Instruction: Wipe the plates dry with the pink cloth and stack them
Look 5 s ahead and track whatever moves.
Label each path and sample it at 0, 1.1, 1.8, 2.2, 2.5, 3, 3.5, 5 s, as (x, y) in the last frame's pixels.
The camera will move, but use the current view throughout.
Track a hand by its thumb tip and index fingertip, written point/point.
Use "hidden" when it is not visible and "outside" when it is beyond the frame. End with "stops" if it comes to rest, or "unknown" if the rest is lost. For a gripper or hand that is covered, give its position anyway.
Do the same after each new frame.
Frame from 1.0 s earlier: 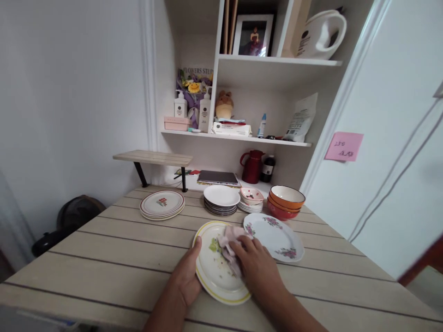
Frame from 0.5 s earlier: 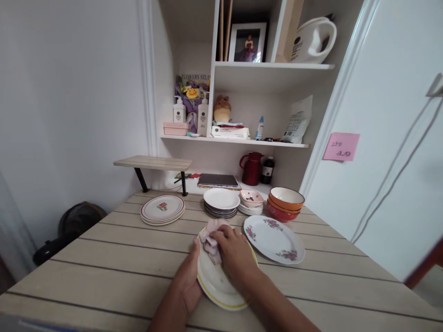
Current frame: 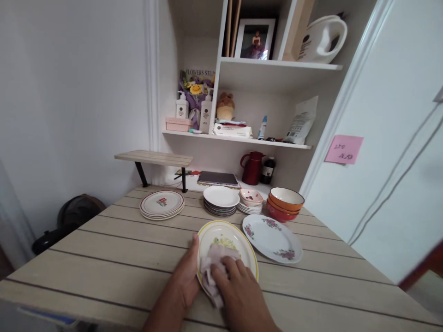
pink cloth: (217, 270) (227, 245) (220, 234) (216, 267) (213, 233) (210, 261) (237, 270) (240, 269)
right hand: (219, 285)/(209, 270) (234, 249)/(221, 236) (229, 240)/(218, 229) (226, 283)/(210, 264) (222, 236)/(212, 227) (219, 269)/(205, 253) (252, 288)/(231, 265) (256, 287)/(233, 264)

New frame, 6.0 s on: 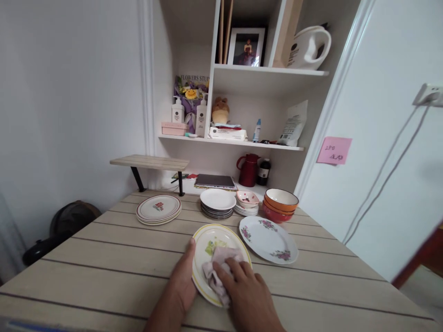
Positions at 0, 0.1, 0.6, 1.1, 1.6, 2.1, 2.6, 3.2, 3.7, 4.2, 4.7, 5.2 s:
yellow-rimmed plate: (221, 263) (211, 255) (209, 252) (213, 255) (217, 257) (214, 257) (212, 257) (212, 256) (217, 255) (217, 260) (216, 258) (220, 248)
pink cloth: (221, 271) (215, 256) (224, 261) (206, 232) (205, 252) (220, 278) (205, 236) (218, 274) (217, 273) (215, 281) (213, 278) (222, 262)
left hand: (200, 240)/(216, 240) (196, 238)/(208, 236) (191, 238)/(204, 234) (190, 236)/(204, 231) (191, 238)/(207, 233) (189, 237)/(206, 236) (190, 237)/(204, 233) (199, 240)/(207, 237) (199, 239)/(209, 239) (201, 239)/(213, 246) (198, 233)/(210, 240) (198, 260)/(206, 238)
right hand: (234, 286)/(214, 265) (225, 270)/(207, 253) (227, 270)/(220, 256) (211, 238)/(203, 223) (203, 254)/(201, 237) (223, 270)/(217, 249) (203, 229)/(201, 218) (233, 242)/(221, 231) (242, 236)/(240, 226) (234, 244)/(220, 245) (233, 241)/(218, 242) (238, 237)/(224, 233)

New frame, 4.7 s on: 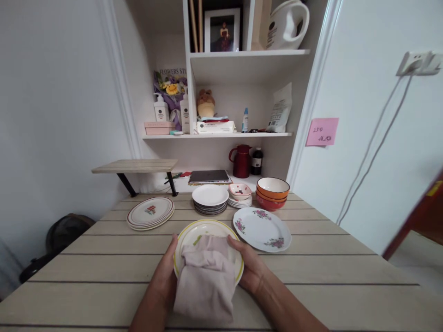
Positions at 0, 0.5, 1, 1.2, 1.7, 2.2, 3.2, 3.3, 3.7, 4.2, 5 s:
yellow-rimmed plate: (208, 257) (213, 246) (204, 262) (209, 253) (205, 257) (206, 254) (206, 257) (205, 262) (205, 255) (202, 265) (202, 260)
pink cloth: (206, 278) (211, 262) (219, 246) (203, 241) (211, 240) (221, 248) (186, 252) (188, 244) (218, 249) (214, 257) (215, 243)
left hand: (187, 235)/(202, 240) (186, 263)/(194, 240) (217, 261)/(220, 241) (201, 259)/(204, 241) (215, 258)/(218, 235) (218, 267)/(229, 241) (194, 270)/(197, 244) (198, 257)/(196, 234) (215, 269)/(225, 246) (212, 270)/(220, 244) (218, 256)/(221, 232)
right hand: (224, 237)/(209, 241) (229, 233)/(215, 231) (226, 233)/(208, 238) (228, 230)/(210, 232) (226, 231)/(208, 236) (228, 229)/(211, 233) (224, 230)/(207, 236) (223, 232)/(206, 237) (227, 230)/(209, 237) (224, 232)/(206, 241) (223, 232)/(206, 236)

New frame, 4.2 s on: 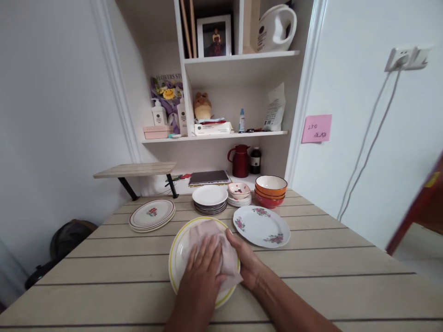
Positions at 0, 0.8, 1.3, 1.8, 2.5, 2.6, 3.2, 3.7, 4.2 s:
yellow-rimmed plate: (204, 262) (203, 258) (205, 254) (208, 248) (209, 250) (206, 251) (209, 249) (205, 253) (207, 247)
pink cloth: (215, 255) (216, 241) (218, 256) (192, 251) (192, 244) (201, 254) (192, 238) (210, 230) (213, 250)
left hand: (214, 267)/(221, 242) (220, 253)/(221, 230) (221, 272)/(223, 244) (204, 261)/(201, 239) (205, 257)/(201, 234) (209, 272)/(208, 245) (205, 254)/(201, 231) (220, 244)/(217, 224) (216, 268)/(217, 242)
right hand: (224, 230)/(207, 239) (223, 230)/(207, 234) (225, 229)/(207, 238) (226, 228)/(210, 231) (226, 228)/(209, 231) (226, 229)/(208, 235) (226, 228)/(210, 229) stops

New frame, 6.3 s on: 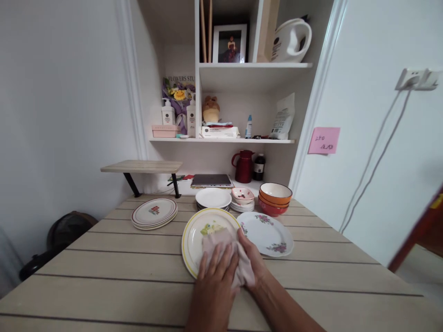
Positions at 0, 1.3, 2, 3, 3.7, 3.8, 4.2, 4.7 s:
yellow-rimmed plate: (213, 246) (206, 256) (206, 260) (210, 254) (209, 254) (212, 252) (207, 256) (210, 255)
pink cloth: (228, 257) (201, 236) (195, 238) (225, 245) (223, 244) (229, 258) (193, 241) (211, 275)
left hand: (227, 280)/(238, 255) (210, 249)/(207, 227) (204, 253)/(204, 230) (239, 269)/(234, 237) (238, 268)/(231, 236) (243, 292)/(236, 252) (205, 256)/(202, 231) (224, 308)/(223, 269)
right hand: (235, 229)/(216, 235) (227, 232)/(210, 234) (224, 233)/(209, 235) (232, 232)/(217, 234) stops

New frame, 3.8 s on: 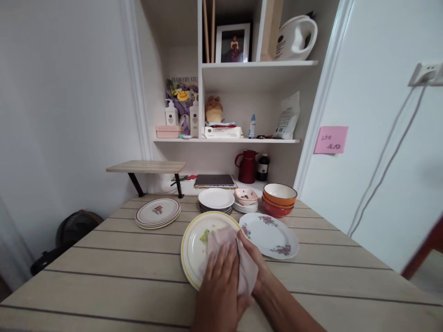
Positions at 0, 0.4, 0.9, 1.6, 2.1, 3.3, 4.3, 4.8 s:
yellow-rimmed plate: (214, 254) (209, 257) (211, 256) (215, 252) (212, 255) (209, 262) (214, 254) (207, 266)
pink cloth: (231, 260) (194, 241) (213, 277) (221, 278) (223, 240) (193, 251) (210, 234) (224, 258)
left hand: (245, 294)/(238, 254) (207, 257)/(204, 232) (225, 311)/(225, 271) (234, 312)/(230, 269) (241, 267)/(232, 234) (202, 271)/(203, 244) (224, 249)/(219, 224) (235, 283)/(234, 248)

